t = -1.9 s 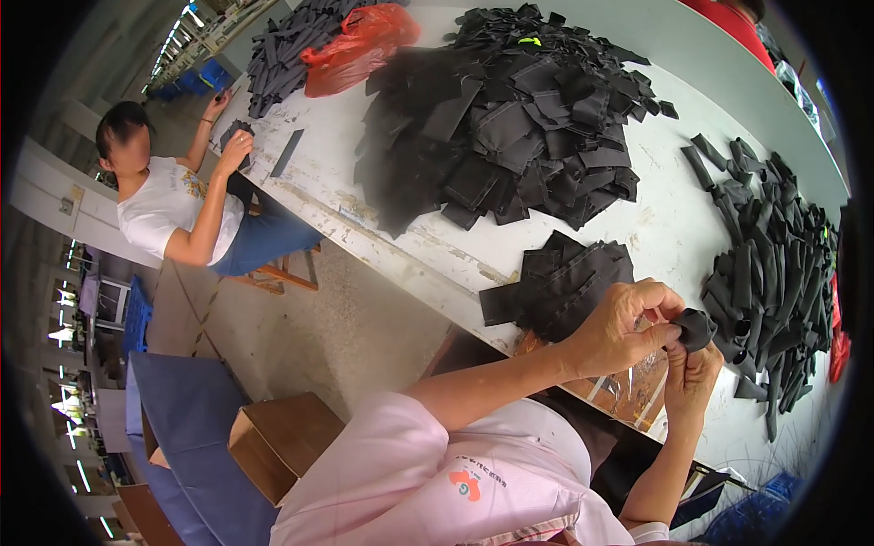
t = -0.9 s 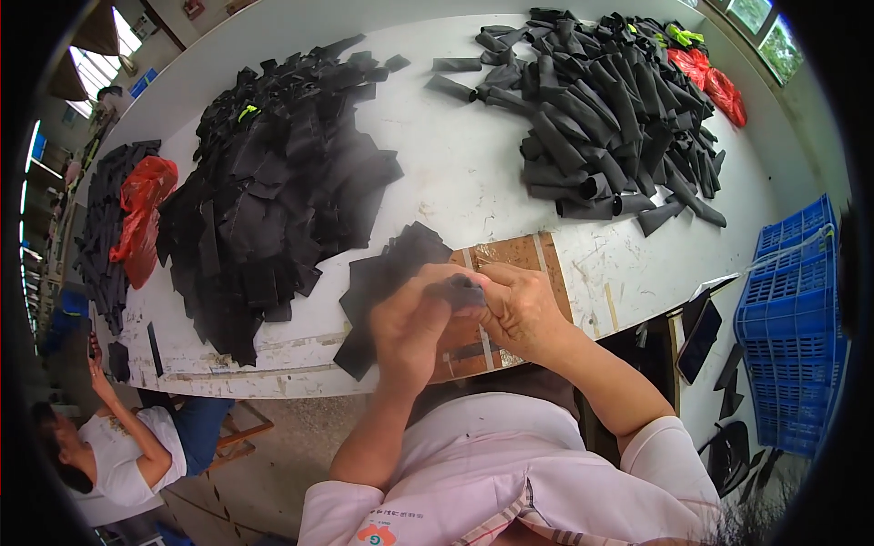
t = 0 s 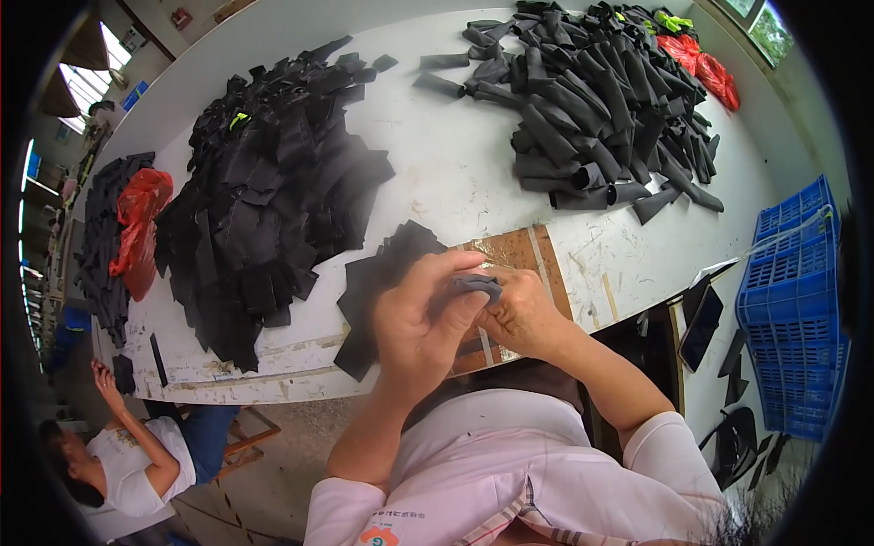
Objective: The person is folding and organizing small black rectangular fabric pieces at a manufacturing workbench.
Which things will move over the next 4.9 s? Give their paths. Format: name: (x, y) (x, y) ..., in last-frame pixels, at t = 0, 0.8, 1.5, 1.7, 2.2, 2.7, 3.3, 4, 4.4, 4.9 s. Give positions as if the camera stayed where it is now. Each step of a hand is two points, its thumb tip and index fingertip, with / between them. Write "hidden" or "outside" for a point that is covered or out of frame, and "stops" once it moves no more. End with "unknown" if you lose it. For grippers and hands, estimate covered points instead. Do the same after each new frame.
black fabric piece: (471, 287) (429, 292) (435, 282) (562, 77) hidden hidden hidden hidden hidden hidden
black fabric piece: hidden hidden hidden hidden (397, 327) (458, 402) (441, 358) (447, 370) (439, 358) (471, 353)
left hand: (485, 289)/(482, 280) (368, 294)/(398, 278) (400, 288)/(404, 284) (401, 334)/(397, 315) (398, 338)/(393, 332) (429, 409)/(430, 382) (424, 388)/(422, 378) (436, 371)/(426, 364) (421, 363)/(413, 345) (463, 381)/(448, 343)
right hand: (463, 315)/(469, 298) (463, 317)/(485, 304) (462, 314)/(483, 297) (532, 145)/(501, 176) (476, 349)/(483, 351) (451, 398)/(457, 365) (468, 352)/(473, 340) (464, 364)/(466, 357) (447, 368)/(457, 379) (479, 359)/(482, 363)

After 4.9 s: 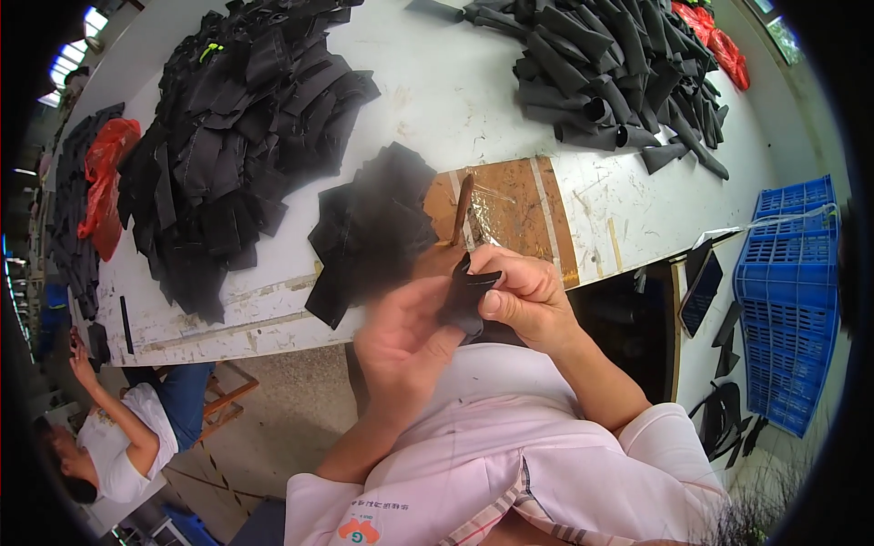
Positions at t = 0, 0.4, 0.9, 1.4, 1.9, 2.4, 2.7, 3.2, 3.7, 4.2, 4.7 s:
black fabric piece: (467, 295) (478, 282) (483, 305) (462, 231) (475, 191) (448, 199) (455, 223) (430, 218) (463, 218) (474, 195) (455, 211)
small metal thread snips: (487, 254) (476, 255) (460, 256) (500, 278) (513, 258) (494, 256) (502, 252) hidden hidden hidden hidden
left hand: (457, 329)/(438, 283) (463, 307)/(466, 295) (473, 305)/(461, 283) (403, 221)/(444, 161) (441, 186)/(444, 149) (402, 208)/(419, 173) (433, 217)/(408, 163) (420, 216)/(413, 218) (446, 210)/(434, 207) (489, 212)/(477, 197) (472, 213)/(485, 200)
right hand: (477, 303)/(480, 308) (478, 295)/(496, 297) (489, 279)/(492, 291) (493, 184)/(502, 217) (462, 155)/(449, 184) (454, 163)/(457, 205) (494, 206)/(495, 217) (459, 253)/(475, 231) (451, 254)/(460, 240) (450, 252)/(463, 233) (450, 250)/(467, 239)

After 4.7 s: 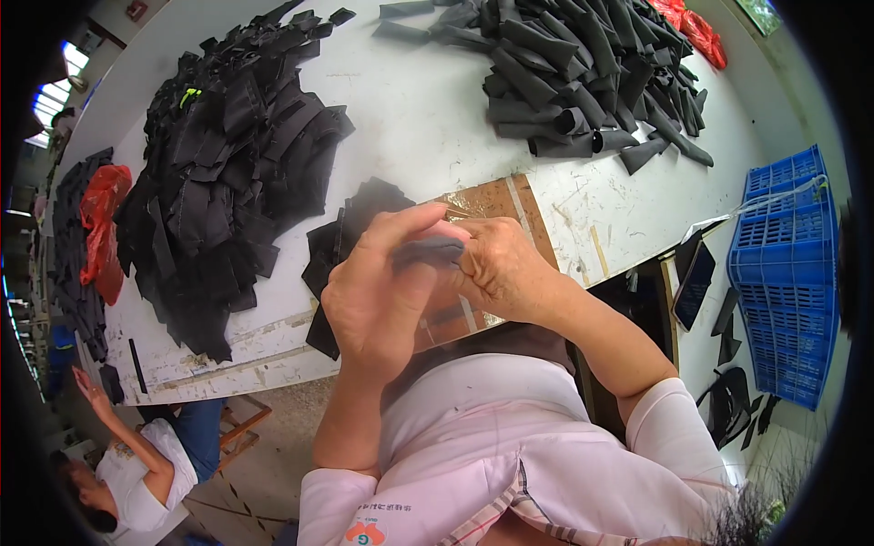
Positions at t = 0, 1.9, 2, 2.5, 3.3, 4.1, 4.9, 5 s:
black fabric piece: hidden hidden hidden (356, 310) (476, 327) (477, 322) (435, 304) (452, 313)
small metal thread snips: hidden (465, 259) (471, 257) (471, 259) (475, 282) (475, 275) (479, 283) (473, 286)
left hand: (437, 264)/(451, 245) (262, 515)/(267, 505) (260, 425)/(257, 405) (357, 308)/(346, 306) (422, 359)/(428, 333) (440, 359)/(440, 337) (412, 352)/(404, 348) (428, 350)/(420, 346)
right hand: (430, 286)/(447, 271) (478, 252)/(482, 266) (486, 260)/(490, 269) (478, 272)/(483, 276) (475, 329)/(459, 318) (476, 316)/(458, 310) (494, 317)/(500, 303) (454, 363)/(464, 330)

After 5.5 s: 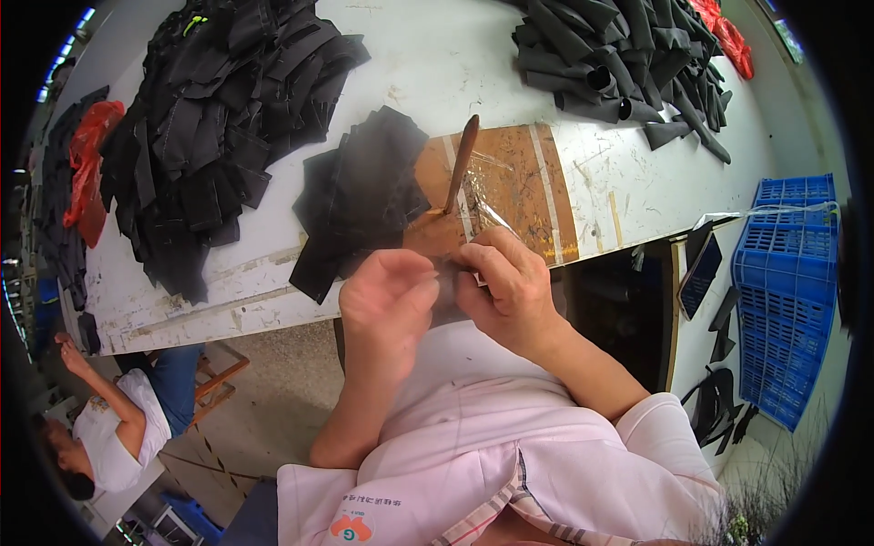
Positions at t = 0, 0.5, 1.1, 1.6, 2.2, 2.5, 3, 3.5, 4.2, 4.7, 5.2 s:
black fabric piece: (448, 284) (439, 270) (464, 288) (493, 345) (459, 172) (413, 137) (455, 193) (438, 184) (431, 180) (470, 169) (422, 187)
small metal thread snips: (493, 218) (474, 223) (453, 224) (468, 226) (492, 228) (494, 224) (507, 229) (505, 222) hidden hidden hidden
left hand: (426, 293)/(415, 266) (422, 271)/(420, 253) (472, 282)/(463, 240) (488, 342)/(506, 289) (398, 170)/(427, 110) (361, 135)/(380, 87) (422, 192)/(425, 156) (422, 185)/(408, 138) (440, 187)/(440, 157) (494, 175)/(480, 147) (349, 164)/(380, 144)
right hand: (457, 285)/(458, 267) (461, 273)/(466, 285) (507, 255)/(504, 251) (508, 262)/(513, 268) (475, 127)/(481, 170) (447, 114)/(462, 160) (458, 157)/(459, 189) (453, 157)/(450, 189) (446, 218)/(467, 200) (444, 216)/(450, 199) (430, 225)/(466, 209)

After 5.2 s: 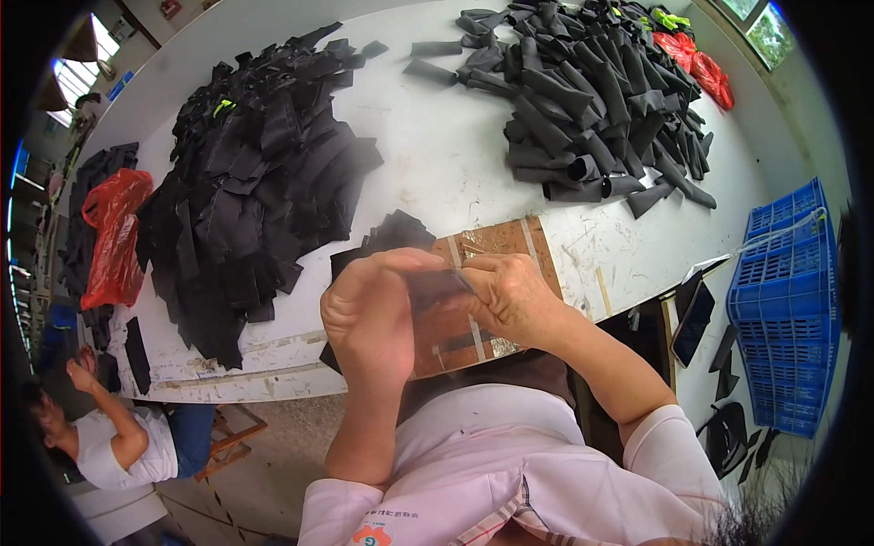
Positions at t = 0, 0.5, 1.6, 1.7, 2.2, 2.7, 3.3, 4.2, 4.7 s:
black fabric piece: (437, 287) (559, 214) hidden hidden hidden hidden hidden hidden hidden
left hand: (389, 280)/(408, 266) (435, 428)/(475, 403) outside outside outside outside outside (390, 274)/(358, 256) (339, 275)/(342, 274)
right hand: (444, 313)/(471, 300) (483, 246)/(483, 230) (508, 225)/(512, 225) (509, 224)/(513, 224) (512, 225)/(516, 228) (502, 234)/(507, 236) (495, 236)/(501, 236) unknown

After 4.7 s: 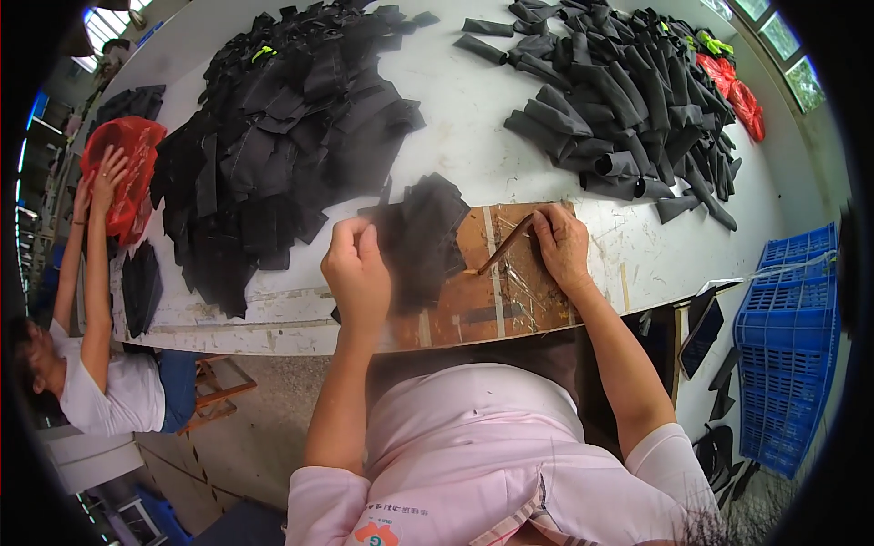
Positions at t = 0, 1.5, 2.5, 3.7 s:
black fabric piece: (386, 239) (452, 327) (456, 326) (453, 315)
left hand: (369, 228)/(371, 228) (426, 344)/(429, 340) (421, 339)/(430, 334) (453, 330)/(446, 311)
right hand: (537, 214)/(539, 217) (493, 337)/(473, 318) (482, 337)/(477, 326) (479, 334)/(480, 338)

